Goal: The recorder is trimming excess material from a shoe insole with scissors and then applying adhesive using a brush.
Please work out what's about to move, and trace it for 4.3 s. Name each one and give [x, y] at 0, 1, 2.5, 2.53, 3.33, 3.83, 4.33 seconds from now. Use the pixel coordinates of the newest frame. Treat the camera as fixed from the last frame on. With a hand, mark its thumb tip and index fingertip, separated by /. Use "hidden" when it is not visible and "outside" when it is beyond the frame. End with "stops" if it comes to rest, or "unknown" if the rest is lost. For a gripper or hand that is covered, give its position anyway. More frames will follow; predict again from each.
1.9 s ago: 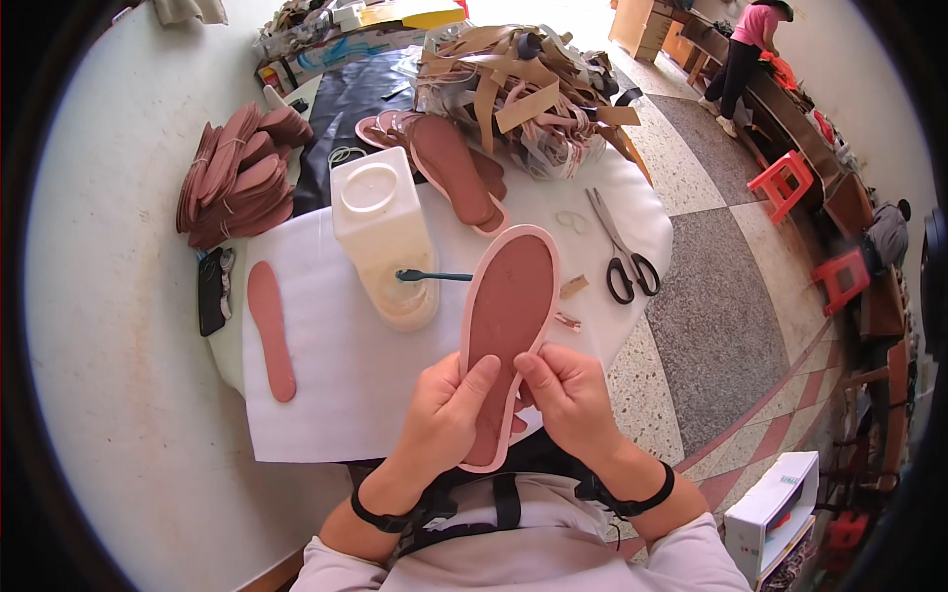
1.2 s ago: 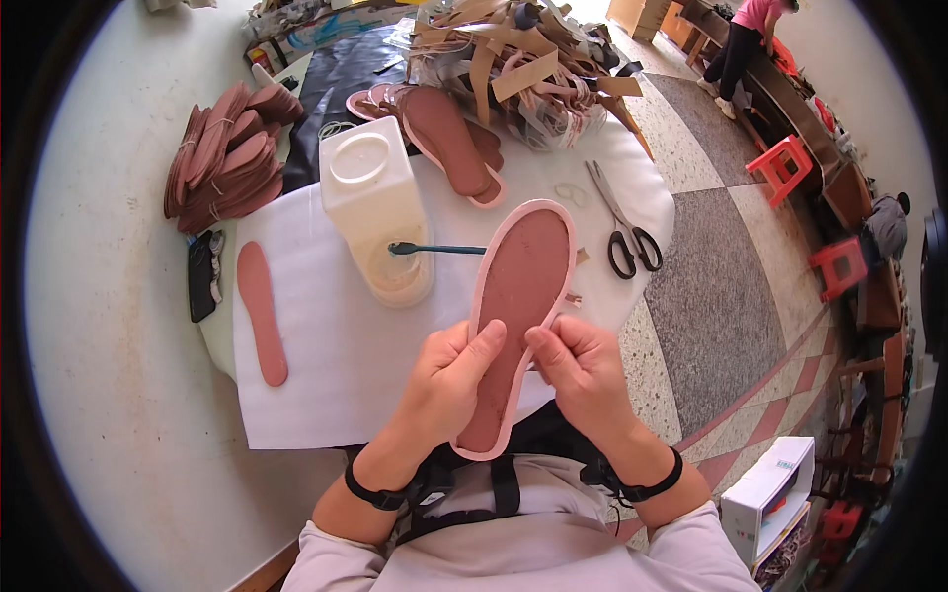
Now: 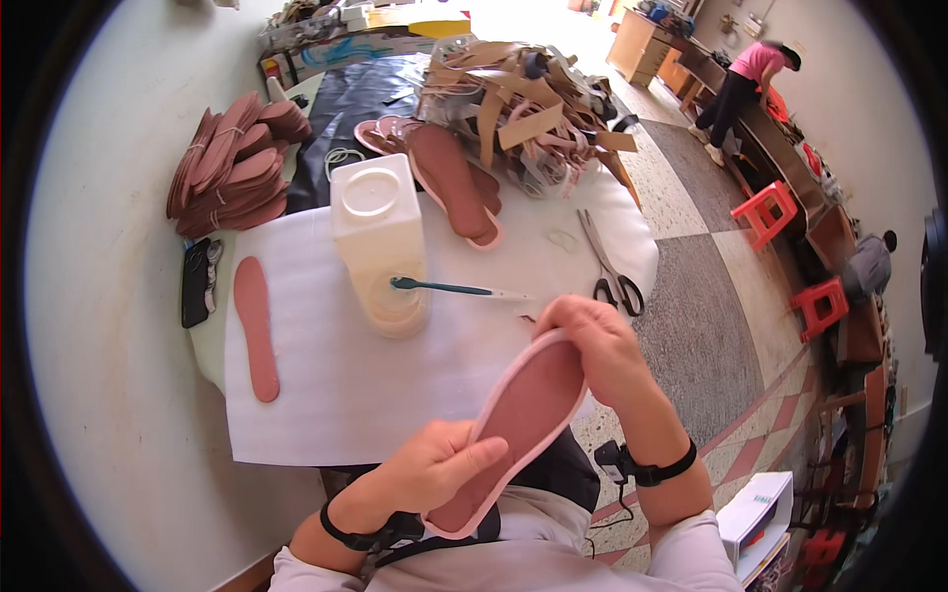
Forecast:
reddish-brown insole with pink edge trim: [518, 423] [467, 177] [453, 182] stops
plain reddish-brown insole: [255, 329] [255, 329] [415, 374] [427, 368] [439, 355] [436, 368] [440, 383]
left hand: [496, 435]/[511, 447] [436, 402]/[437, 394] [344, 420]/[354, 392] [358, 419]/[369, 392] [375, 386]/[365, 363] [373, 388]/[370, 376] [389, 394]/[386, 379]
right hand: [570, 292]/[544, 320] [518, 203]/[511, 212] [464, 357]/[460, 318] [475, 342]/[469, 312] [541, 334]/[539, 334] [519, 356]/[515, 347] [538, 299]/[534, 275]

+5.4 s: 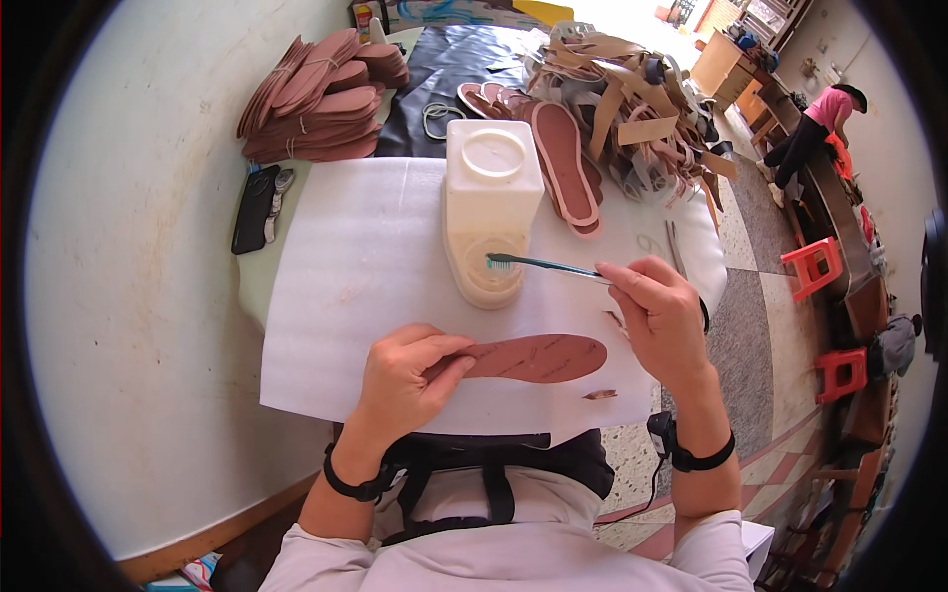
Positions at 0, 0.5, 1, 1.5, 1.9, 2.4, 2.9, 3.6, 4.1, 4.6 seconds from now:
plain reddish-brown insole: [511, 358] [511, 357] [512, 359] [514, 356] [517, 344] [525, 347] [518, 352] [511, 351] [499, 346] [498, 337]
teal and white toothbrush: [566, 268] [568, 264] [569, 269] [567, 277] [611, 281] [575, 361] [588, 347] [590, 340] [627, 328] [632, 329]
left hand: [463, 361]/[468, 344] [462, 361]/[466, 343] [463, 360]/[468, 344] [461, 357]/[466, 341] [462, 354]/[465, 340] [487, 357]/[484, 345] [476, 364]/[477, 351] [457, 367]/[459, 356] [439, 366]/[440, 354] [426, 356]/[428, 343]
right hand: [618, 288]/[606, 271] [615, 287]/[607, 268] [625, 295]/[618, 280] [621, 301]/[613, 284] [666, 326]/[661, 301] [625, 393]/[624, 372] [637, 383]/[635, 364] [639, 378]/[641, 358] [668, 371]/[671, 353] [670, 377]/[672, 358]

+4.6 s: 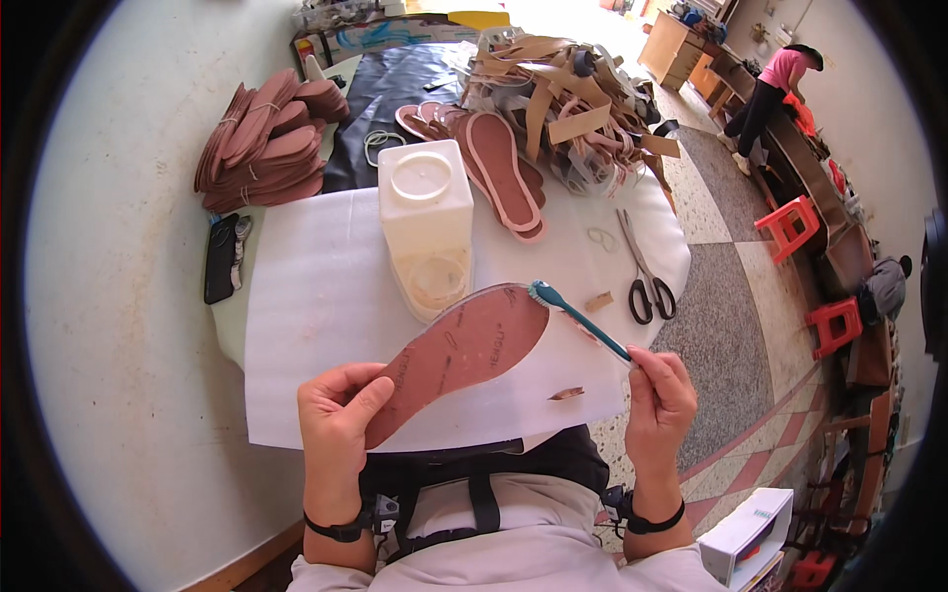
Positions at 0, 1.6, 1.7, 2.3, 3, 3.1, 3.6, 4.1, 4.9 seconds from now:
plain reddish-brown insole: [452, 352] [461, 331] [462, 331] [472, 345] [484, 359] [485, 358] [480, 361] [467, 355] [440, 364]
teal and white toothbrush: [588, 326] [569, 358] [573, 354] [611, 321] [572, 332] [556, 343] [543, 351] [515, 368] [511, 362]
left hand: [385, 380]/[386, 367] [416, 368]/[416, 359] [416, 368]/[416, 359] [418, 383]/[419, 372] [434, 389]/[435, 380] [436, 388]/[437, 379] [436, 384]/[434, 375] [423, 374]/[424, 359] [388, 382]/[369, 356]
right hand: [635, 368]/[633, 348] [614, 392]/[611, 376] [620, 389]/[616, 373] [646, 366]/[647, 348] [615, 376]/[614, 356] [604, 385]/[603, 365] [598, 389]/[595, 369] [572, 399]/[567, 379] [562, 399]/[557, 378]

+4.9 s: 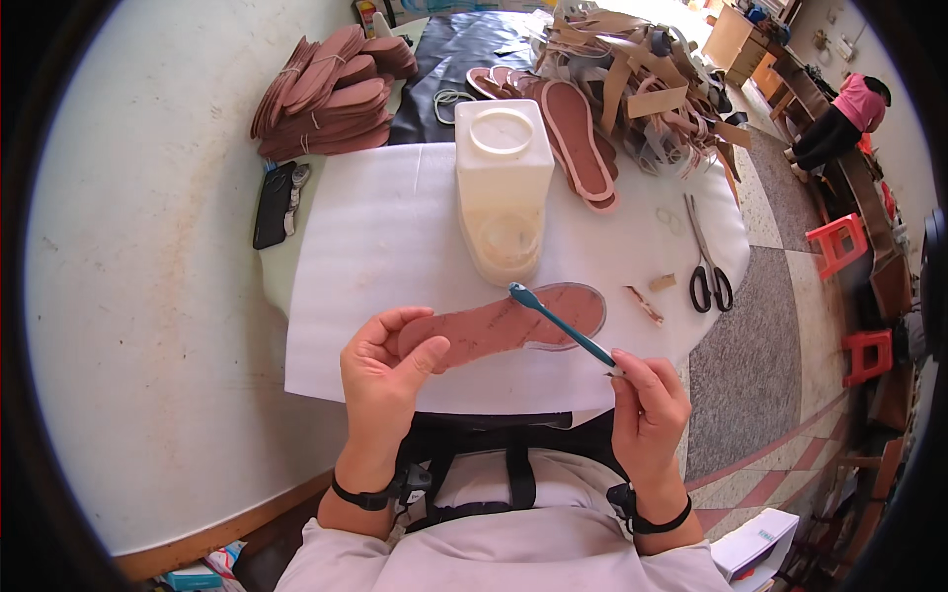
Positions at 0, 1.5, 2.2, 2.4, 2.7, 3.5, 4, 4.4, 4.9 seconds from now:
plain reddish-brown insole: [501, 326] [443, 305] [389, 289] [413, 324] [443, 334] [447, 339] [450, 333] [474, 357] [473, 372]
teal and white toothbrush: [572, 332] [550, 325] [592, 272] [578, 255] [571, 254] [574, 248] [606, 255] [593, 353] [584, 357]
left hand: [444, 339]/[426, 310] [376, 254]/[373, 242] [358, 280]/[361, 263] [379, 303]/[381, 293] [420, 313]/[414, 302] [426, 314]/[418, 305] [429, 306]/[427, 297] [460, 310]/[464, 307] [463, 313]/[470, 311]
right hand: [618, 377]/[618, 353] [604, 388]/[603, 357] [652, 321]/[646, 296] [626, 285]/[617, 269] [622, 276]/[615, 267] [627, 277]/[618, 261] [661, 305]/[654, 285] [655, 375]/[649, 354] [648, 374]/[638, 357]

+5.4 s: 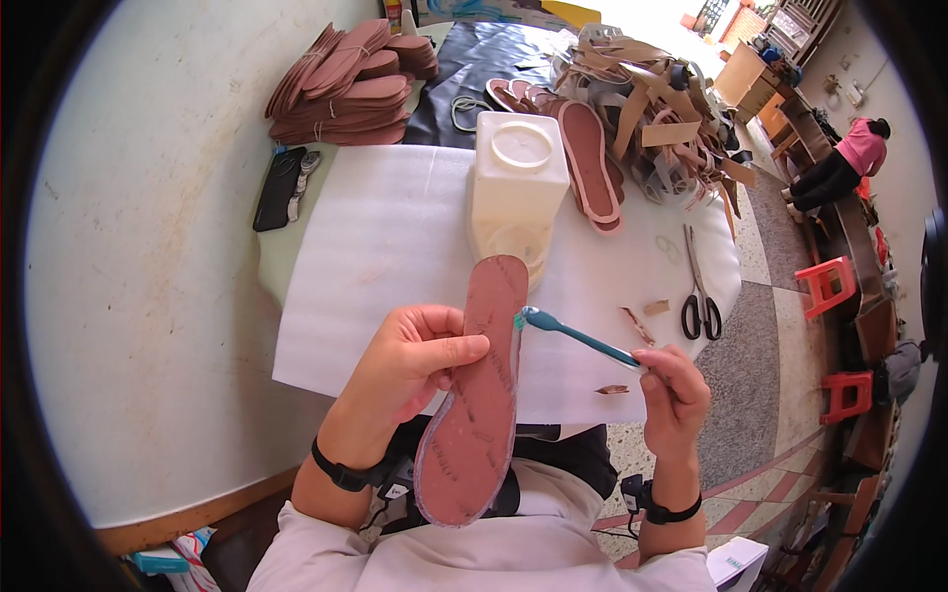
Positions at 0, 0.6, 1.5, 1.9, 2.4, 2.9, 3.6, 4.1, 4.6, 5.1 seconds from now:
plain reddish-brown insole: [481, 388] [499, 398] [495, 393] [489, 387] [449, 354] [471, 355] [428, 327] [434, 357] [465, 363] [506, 362]
teal and white toothbrush: [591, 340] [598, 311] [584, 320] [615, 310] [637, 297] [610, 299] [567, 275] [570, 272] [611, 280] [564, 371]
left hand: [482, 338]/[486, 336] [504, 370]/[509, 363] [505, 371]/[511, 358] [497, 366]/[504, 354] [467, 330]/[474, 314] [445, 363]/[476, 314] [373, 330]/[383, 279] [368, 374]/[384, 308] [409, 388]/[415, 317] [458, 387]/[449, 318]
right hand: [642, 373]/[638, 355] [648, 355]/[645, 333] [638, 367]/[636, 343] [665, 361]/[666, 337] [673, 363]/[673, 343] [654, 359]/[656, 336] [610, 307]/[608, 294] [616, 300]/[613, 294] [672, 331]/[665, 311] [616, 415]/[618, 392]

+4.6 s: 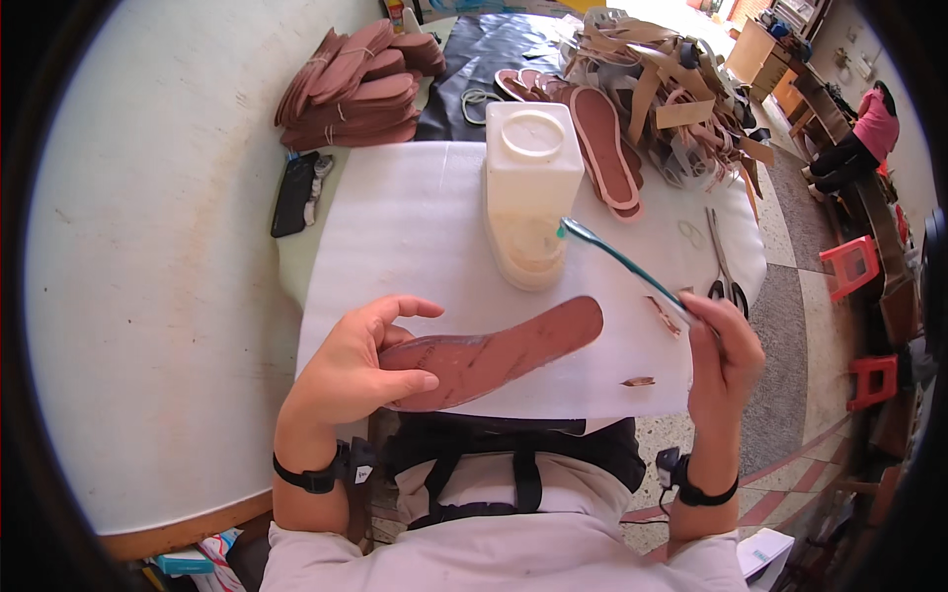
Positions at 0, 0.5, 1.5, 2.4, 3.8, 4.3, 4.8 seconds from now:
plain reddish-brown insole: [486, 358] [527, 356] [500, 375] [502, 384] [532, 353] [528, 359] [523, 362]
teal and white toothbrush: [631, 268] [587, 363] [625, 292] [606, 259] [592, 355] [618, 349] [649, 329]
left hand: [430, 385]/[434, 314] [479, 383]/[469, 314] [440, 402]/[434, 333] [444, 409]/[443, 343] [484, 380]/[471, 313] [474, 388]/[464, 319] [467, 395]/[458, 318]
right hand: [696, 319]/[688, 299] [640, 407]/[642, 384] [687, 342]/[682, 319] [657, 286]/[653, 277] [647, 401]/[647, 380] [667, 399]/[668, 379] [690, 382]/[694, 360]

